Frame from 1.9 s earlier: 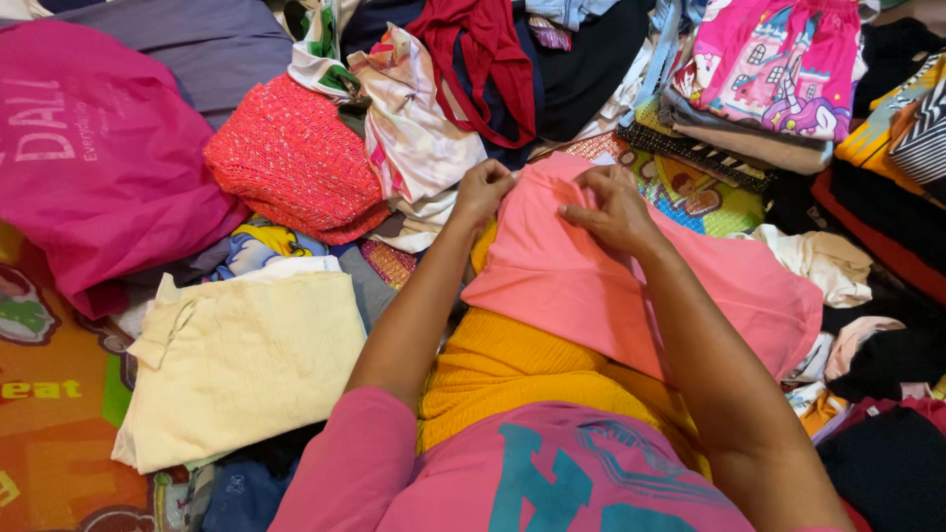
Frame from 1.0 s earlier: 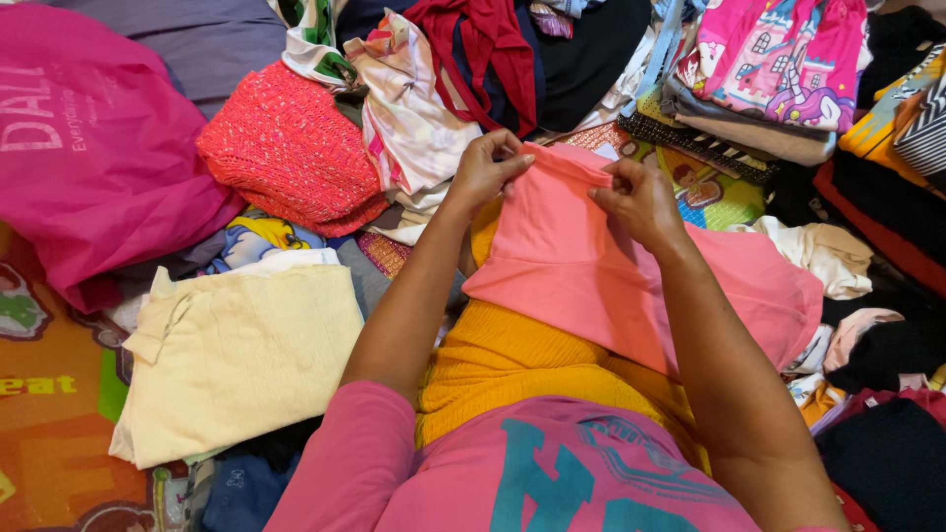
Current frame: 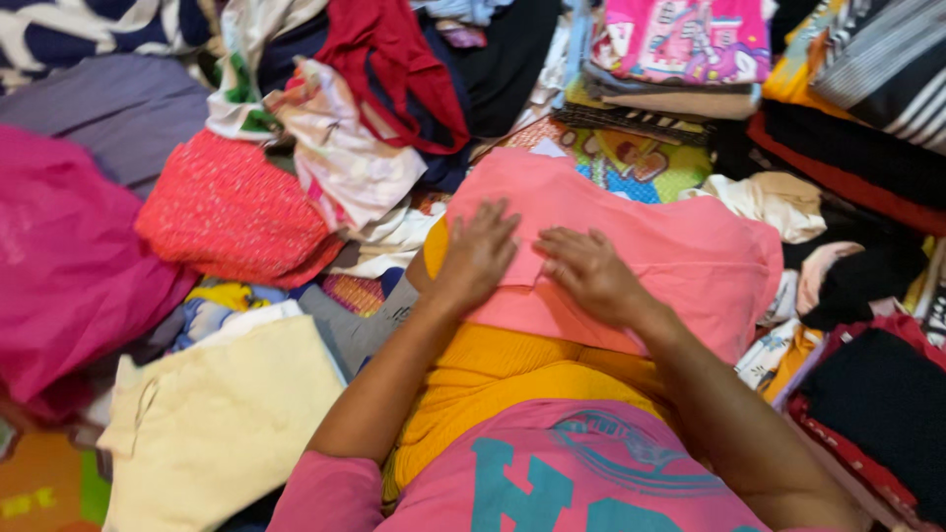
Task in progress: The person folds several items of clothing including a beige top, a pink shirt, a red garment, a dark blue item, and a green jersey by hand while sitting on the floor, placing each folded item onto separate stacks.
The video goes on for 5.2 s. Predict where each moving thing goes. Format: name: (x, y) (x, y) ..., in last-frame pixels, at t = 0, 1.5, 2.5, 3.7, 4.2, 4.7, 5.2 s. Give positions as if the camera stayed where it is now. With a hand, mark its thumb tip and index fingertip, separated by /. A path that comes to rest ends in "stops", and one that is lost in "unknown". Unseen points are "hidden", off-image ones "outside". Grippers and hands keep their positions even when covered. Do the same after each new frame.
pink shirt with cherry print: (613, 254) (690, 298) (581, 307) (686, 298) (697, 291) (773, 299) (665, 291)
left hand: (516, 237)/(511, 206) (458, 266)/(468, 250) (466, 264)/(476, 234) (643, 309)/(659, 281) (656, 328)/(685, 288) (673, 268)/(671, 240) (642, 293)/(629, 230)
right hand: (551, 263)/(544, 237) (820, 318)/(818, 304) (556, 260)/(543, 241) (781, 313)/(774, 296) (785, 300)/(784, 283) (820, 307)/(858, 279) (700, 309)/(716, 273)

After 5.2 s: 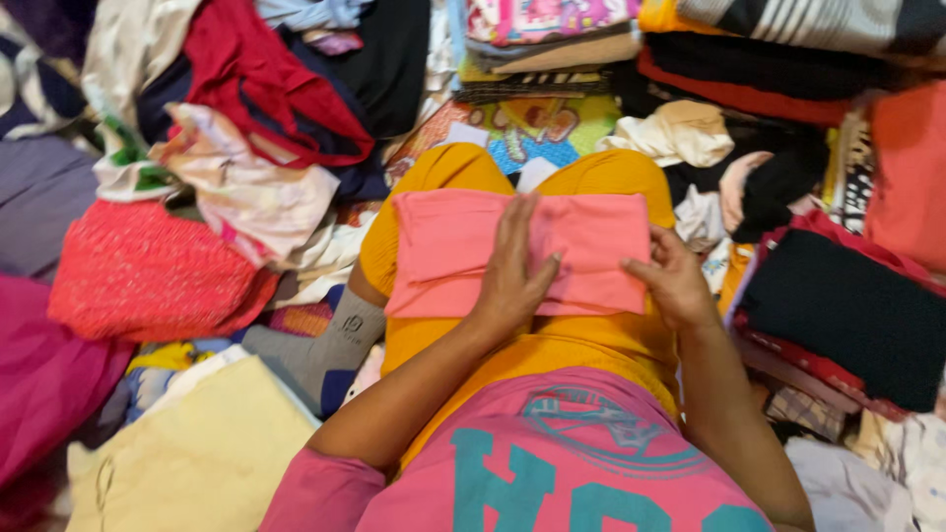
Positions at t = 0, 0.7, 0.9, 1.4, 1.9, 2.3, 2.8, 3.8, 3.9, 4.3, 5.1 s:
pink shirt with cherry print: (525, 253) (298, 271) (260, 273) (306, 315) (326, 293) hidden outside outside stops
red strappy garment: (266, 86) (266, 86) (266, 86) (266, 86) (266, 86) (266, 86) (266, 86) (266, 86) (266, 86) (253, 27) (534, 160)
left hand: (559, 258)/(532, 200) (392, 259)/(371, 216) (409, 245)/(383, 199) (430, 243)/(399, 209) (401, 206)/(474, 185) (663, 211)/(707, 186) (934, 222)/outside (450, 160)/(451, 144) (357, 141)/(343, 113) (349, 106)/(351, 99) (473, 112)/(483, 83)
right hand: (628, 260)/(637, 222) (510, 188)/(512, 159) (487, 218)/(481, 186) (482, 252)/(489, 208) (515, 315)/(484, 279) (804, 272)/(758, 228) outside (583, 211)/(575, 190) (569, 210)/(561, 191) (551, 182)/(535, 177) (585, 186)/(570, 160)

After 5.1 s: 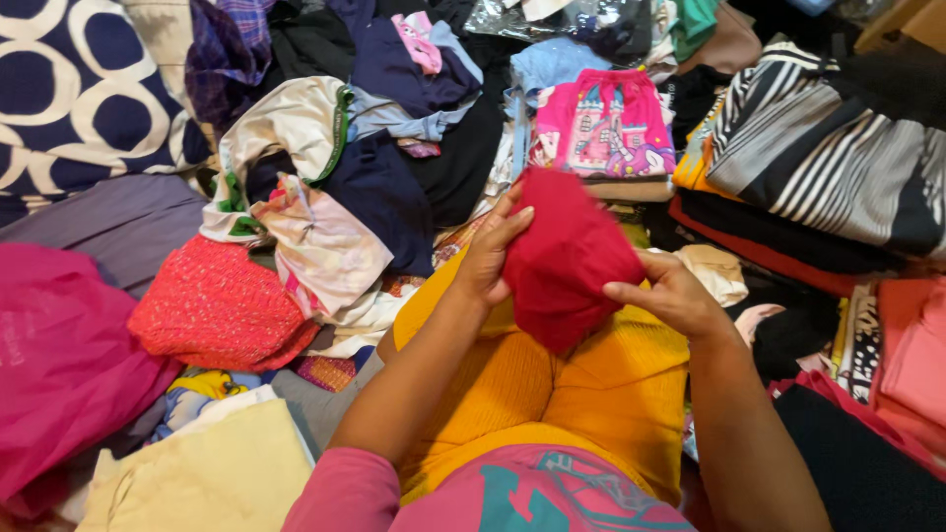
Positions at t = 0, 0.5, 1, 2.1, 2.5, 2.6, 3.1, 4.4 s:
red strappy garment: (569, 259) (641, 274) (637, 258) (663, 259) (655, 305) (710, 259) (710, 230) (716, 248)
left hand: (525, 213)/(536, 191) (639, 263)/(639, 228) (679, 229)/(685, 170) (558, 176)/(563, 168) (651, 234)/(640, 221) (616, 255)/(607, 250) (418, 175)/(417, 172) outside
right hand: (610, 288)/(599, 263) (667, 236)/(662, 214) (729, 204)/(724, 197) (820, 223)/(821, 211) (680, 230)/(681, 212) (853, 159)/(843, 167) outside outside

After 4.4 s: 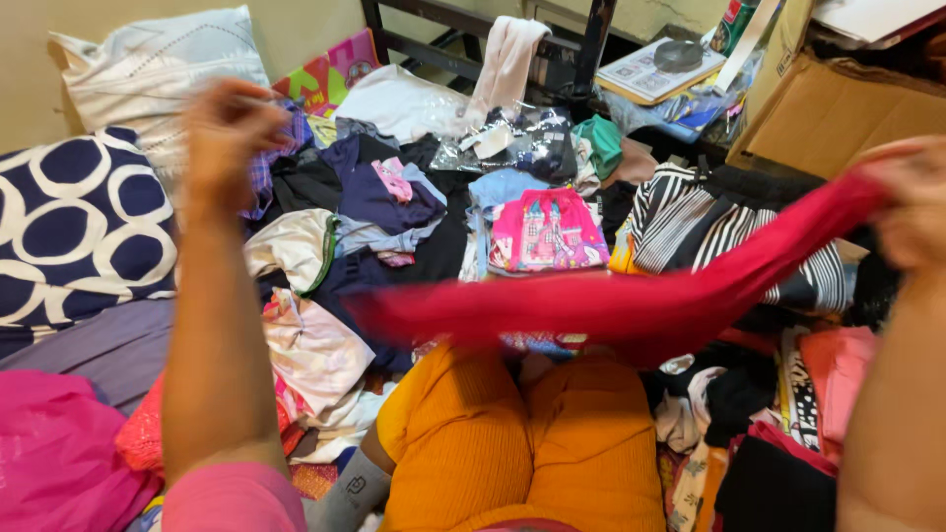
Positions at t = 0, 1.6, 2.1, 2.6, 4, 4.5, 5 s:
red strappy garment: (650, 303) (691, 262) (620, 303) (564, 286) (583, 156) (464, 448) (436, 330)
left hand: (284, 111)/(271, 95) (469, 288)/(482, 271) (366, 248)/(370, 246) (328, 213)/(318, 216) unknown
right hand: (877, 181)/(887, 160) (892, 154)/(916, 142) unknown

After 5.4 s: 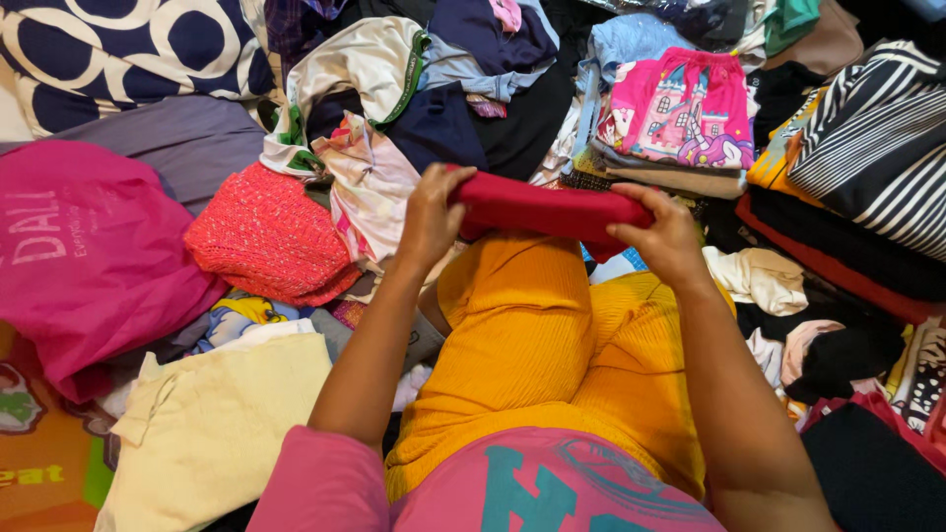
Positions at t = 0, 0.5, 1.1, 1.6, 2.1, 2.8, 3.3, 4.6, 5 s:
red strappy garment: (544, 211) (605, 245) (510, 306) (498, 325) (576, 325) outside outside outside outside
dark navy shorts: (436, 130) (436, 130) (436, 130) (436, 130) (436, 130) (436, 130) (436, 130) (429, 147) (509, 252)
left hand: (463, 209)/(471, 173) (456, 137)/(439, 108) (447, 199)/(446, 191) (451, 277)/(461, 242) (489, 258)/(464, 237) (936, 489)/outside outside (513, 167)/(514, 165) (640, 349)/(665, 321)
right hand: (612, 230)/(615, 191) (748, 191)/(764, 185) (623, 244)/(627, 233) (568, 315)/(567, 288) (585, 327)/(594, 306) outside outside (615, 305)/(615, 282) (611, 299)/(612, 255)

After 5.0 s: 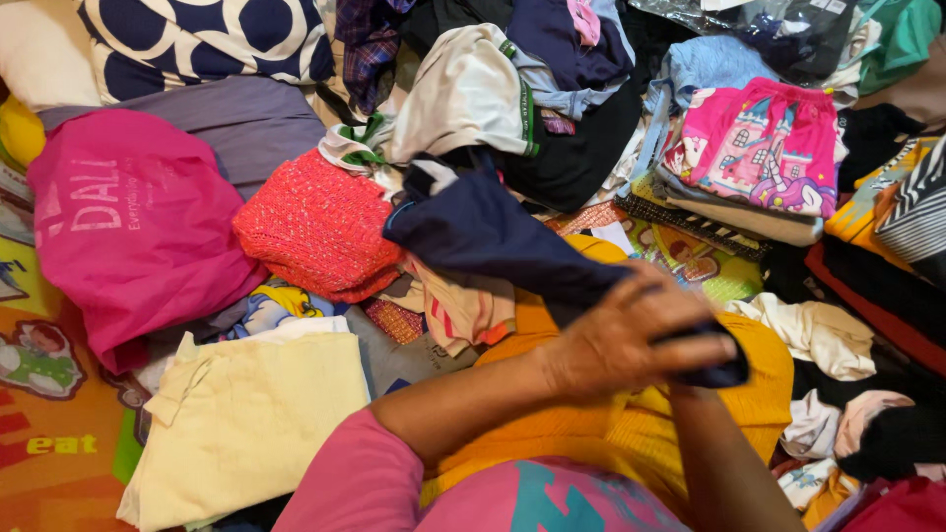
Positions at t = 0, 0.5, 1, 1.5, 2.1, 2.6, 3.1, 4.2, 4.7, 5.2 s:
dark navy shorts: (540, 254) (700, 271) (798, 257) (907, 276) (768, 235) (782, 251) (758, 316) (737, 271) (823, 287) (916, 185)
left hand: (671, 369)/(704, 343) (569, 262)/(558, 241) (758, 316)/(782, 277) (774, 373)/(786, 344) (691, 181)/(685, 159) (684, 194)/(704, 193) (561, 325)/(552, 304) (674, 107)/(669, 55) (747, 271)/(773, 131) (757, 159)/(821, 82)
right hand: (642, 313)/(648, 268) (799, 289)/(829, 268) (889, 260)/(906, 235) outside outside outside outside outside outside outside

